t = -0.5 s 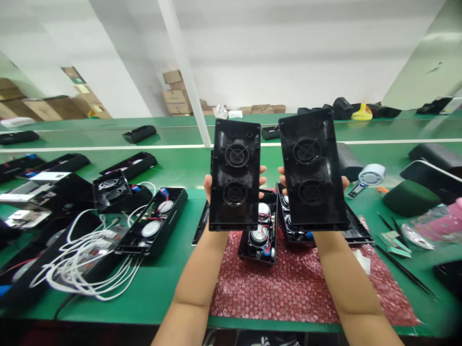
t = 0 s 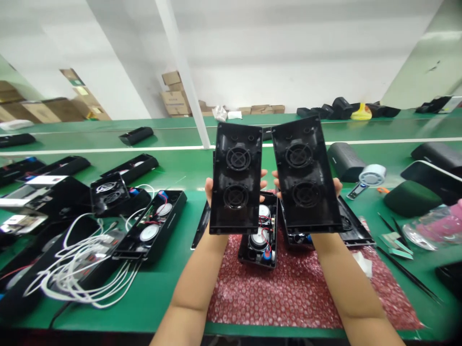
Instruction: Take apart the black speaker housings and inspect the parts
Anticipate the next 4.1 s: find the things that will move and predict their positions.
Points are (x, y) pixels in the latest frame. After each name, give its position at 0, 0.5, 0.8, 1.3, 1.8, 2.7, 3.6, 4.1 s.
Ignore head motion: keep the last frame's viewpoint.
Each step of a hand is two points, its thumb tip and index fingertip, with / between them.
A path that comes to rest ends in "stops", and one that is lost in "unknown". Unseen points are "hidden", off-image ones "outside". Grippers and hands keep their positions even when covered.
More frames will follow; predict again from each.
black textured speaker cover: (237, 179) (231, 174) (218, 187) (250, 231) (264, 236) (261, 229) (262, 226) (263, 225)
black textured speaker cover: (306, 176) (319, 175) (394, 175) (319, 213) (305, 216) (298, 213) stops
left hand: (206, 178)/(256, 174) (207, 167)/(250, 163) (196, 179)/(241, 163) (247, 232)/(275, 231) (270, 224)/(277, 212) (279, 230)/(272, 203) stops
right hand: (332, 178)/(283, 168) (349, 170)/(305, 156) (354, 202)/(347, 157) (333, 209)/(299, 208) (294, 200)/(296, 193) (285, 207)/(291, 187) (282, 207)/(289, 187) (281, 208)/(288, 187)

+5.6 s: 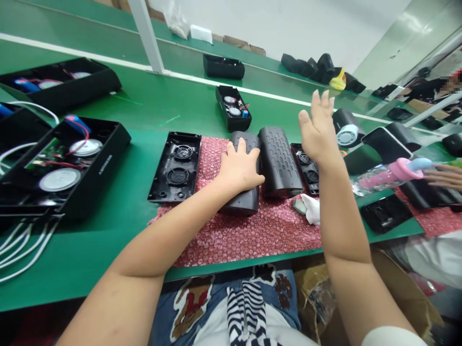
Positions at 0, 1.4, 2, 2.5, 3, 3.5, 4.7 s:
black textured speaker cover: (242, 173) (252, 172) (252, 172) (276, 170) (247, 171) (249, 172) (216, 163)
black speaker housing base with drivers: (273, 185) hidden hidden hidden hidden hidden (291, 190)
left hand: (262, 178)/(256, 151) (257, 177)/(256, 155) (255, 179)/(254, 156) (290, 121)/(288, 63) (255, 165)/(254, 141) (255, 164)/(255, 141) (234, 174)/(215, 136)
right hand: (289, 123)/(295, 104) (262, 153)/(266, 134) (255, 149)/(262, 131) (258, 152)/(263, 132) (257, 150)/(261, 133) (260, 151)/(261, 132) (272, 156)/(269, 156)

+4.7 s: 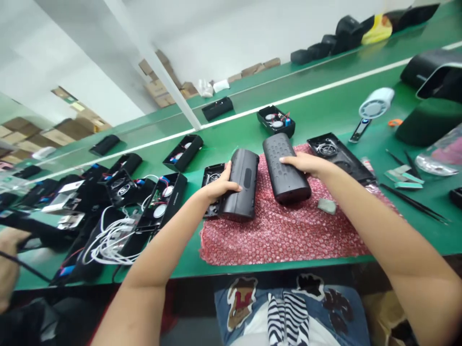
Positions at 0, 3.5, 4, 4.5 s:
black textured speaker cover: (230, 183) (228, 211) stops
black textured speaker cover: (286, 167) hidden hidden (292, 195)
black speaker housing base with drivers: (245, 185) (243, 209) stops
black speaker housing base with drivers: (290, 192) hidden hidden (277, 200)
left hand: (243, 188)/(229, 161) (243, 202)/(230, 187) stops

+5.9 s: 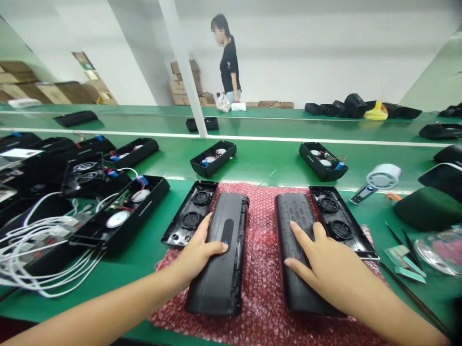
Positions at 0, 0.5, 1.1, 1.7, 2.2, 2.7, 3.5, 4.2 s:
black textured speaker cover: (204, 250) (207, 250) (228, 253) (256, 252) (256, 252) (256, 252) (256, 252) (216, 249)
black textured speaker cover: (305, 252) (305, 250) (304, 251) (305, 249) (305, 218) (305, 237) (307, 246) (306, 251)
black speaker housing base with drivers: (222, 252) (227, 251) (248, 253) hidden hidden hidden hidden (237, 251)
open black speaker housing with drivers: (214, 158) (214, 158) (214, 158) (214, 158) hidden hidden (272, 182) (264, 183)
left hand: (228, 242)/(216, 214) (231, 246)/(218, 214) (253, 252)/(232, 211) (252, 183)/(246, 168) unknown
right hand: (291, 253)/(291, 224) (290, 256)/(292, 224) (291, 256)/(293, 225) (286, 252)/(290, 222) (282, 233)/(279, 214) (275, 245)/(283, 215) (280, 249)/(289, 216) (303, 222)/(303, 200)

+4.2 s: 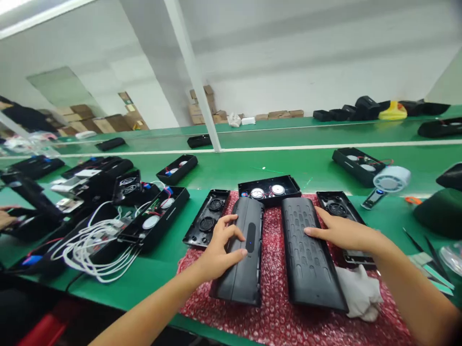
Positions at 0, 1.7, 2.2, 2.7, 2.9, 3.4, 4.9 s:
black textured speaker cover: (227, 248) hidden hidden (246, 246) (243, 250) (221, 255) (213, 287)
black textured speaker cover: (310, 252) hidden hidden (312, 254) (303, 247) (305, 243) (305, 243)
black speaker housing base with drivers: (245, 250) hidden hidden (259, 243) (256, 248) (231, 264) hidden

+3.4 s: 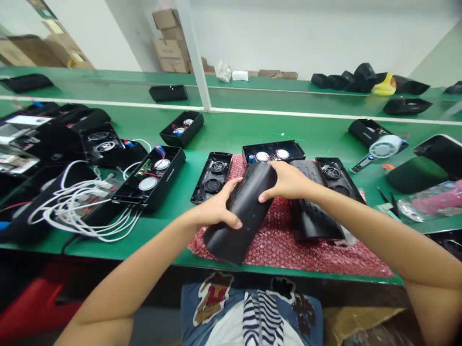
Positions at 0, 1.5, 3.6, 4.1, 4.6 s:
black textured speaker cover: (235, 210) (239, 232) hidden (249, 224) (242, 230)
white cloth: (348, 236) (348, 236) (393, 233) (388, 231) (388, 231)
left hand: (243, 224)/(242, 180) (260, 255)/(276, 223) unknown
right hand: (258, 201)/(262, 172) (388, 227)/(380, 224) (401, 240)/(396, 235) (330, 227)/(320, 218) (305, 269)/(303, 256)

